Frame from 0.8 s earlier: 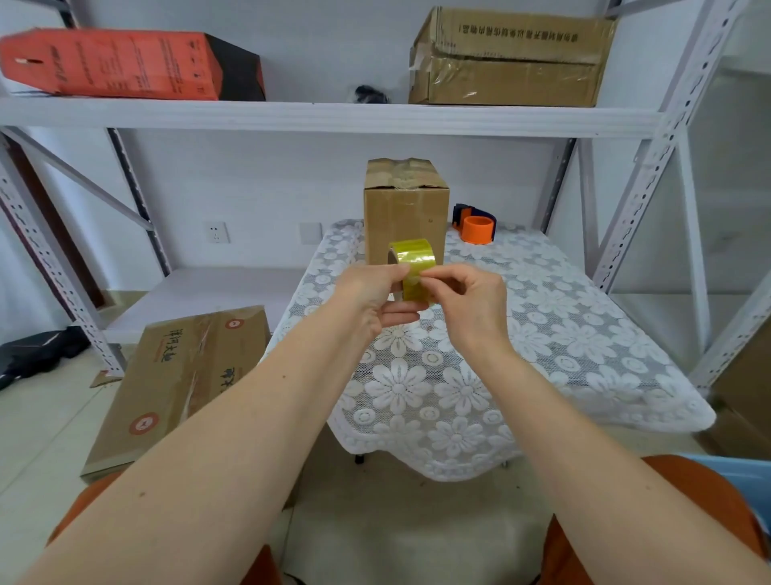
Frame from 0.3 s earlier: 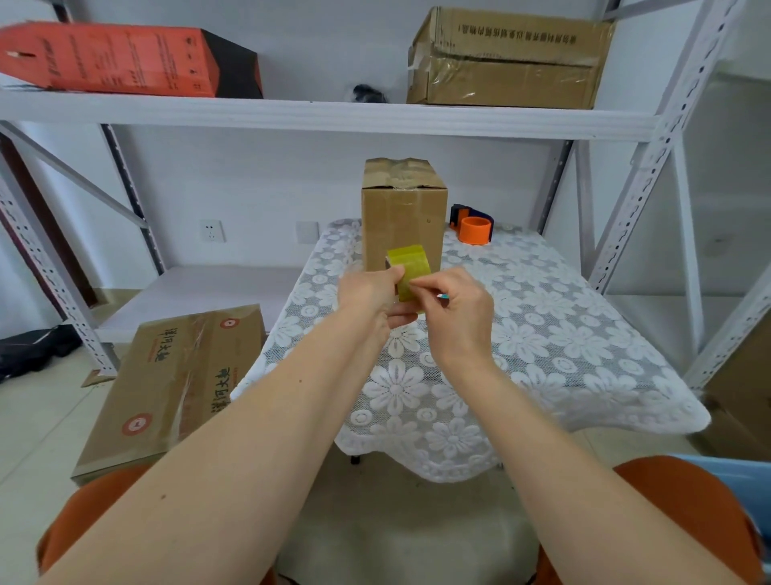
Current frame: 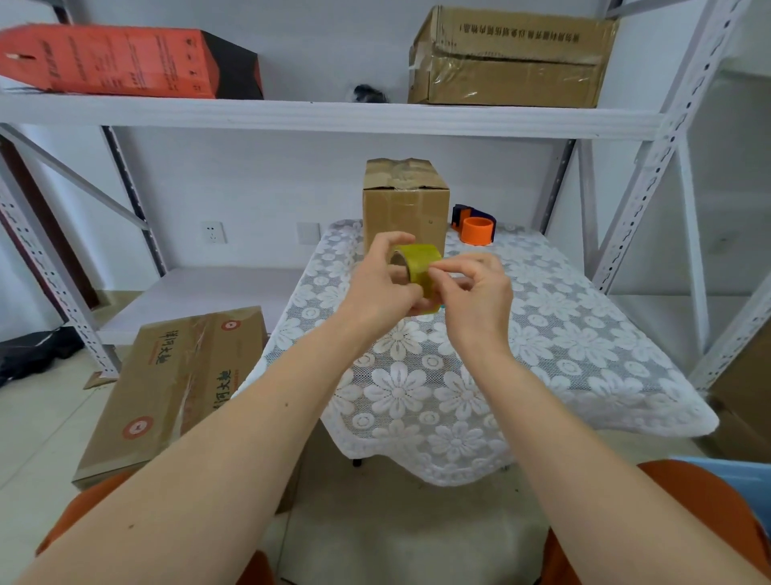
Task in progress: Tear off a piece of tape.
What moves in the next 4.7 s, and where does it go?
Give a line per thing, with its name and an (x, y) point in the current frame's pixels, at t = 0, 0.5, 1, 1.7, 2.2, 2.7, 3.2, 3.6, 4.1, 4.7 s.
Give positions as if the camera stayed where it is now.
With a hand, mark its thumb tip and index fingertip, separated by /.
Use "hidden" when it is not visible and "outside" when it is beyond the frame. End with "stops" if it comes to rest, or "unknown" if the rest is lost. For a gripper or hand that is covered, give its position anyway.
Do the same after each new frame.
yellow tape roll: (417, 274) (411, 277) (407, 275) (389, 279) (378, 288) (377, 292) (374, 293) (374, 293) (377, 296) (382, 296)
left hand: (418, 297)/(414, 244) (415, 274)/(414, 273) (410, 264)/(406, 269) (395, 275)/(396, 269) (385, 287)/(372, 260) (376, 280)/(378, 280) (375, 286)/(376, 289) (376, 291)/(378, 288) (381, 294)/(368, 293) (382, 295)/(377, 291)
right hand: (431, 269)/(429, 265) (430, 286)/(422, 257) (418, 278)/(423, 252) (410, 273)/(409, 268) (397, 283)/(395, 281) (393, 281)/(392, 285) (384, 280)/(391, 291) (383, 287)/(386, 293) (382, 286)/(386, 292) (395, 280)/(409, 288)

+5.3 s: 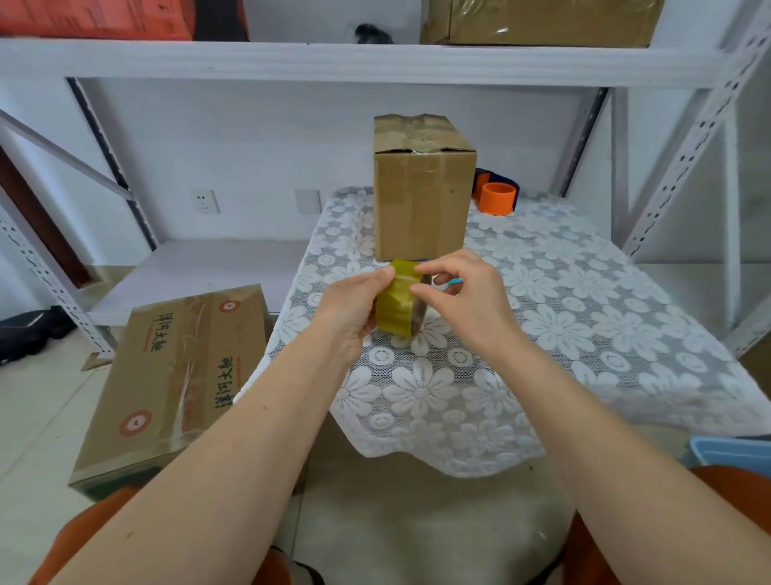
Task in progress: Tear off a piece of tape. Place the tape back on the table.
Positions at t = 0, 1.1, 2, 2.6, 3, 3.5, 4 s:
yellow tape roll: (401, 299) (475, 263) (550, 201) stops
small teal box cutter: (452, 283) (452, 283) (452, 283) (452, 283) (452, 283) (458, 287) (540, 252)
left hand: (395, 272)/(394, 276) (474, 265)/(462, 246) (497, 210)/(513, 210) (489, 213)/(499, 199) (460, 231)/(475, 228) (408, 275)/(422, 275) (475, 253)/(486, 255)
right hand: (410, 288)/(411, 270) (472, 275)/(467, 279) (555, 221)/(546, 214) (534, 221)/(533, 203) (474, 251)/(476, 255) (454, 292)/(455, 277) (547, 252)/(538, 247)

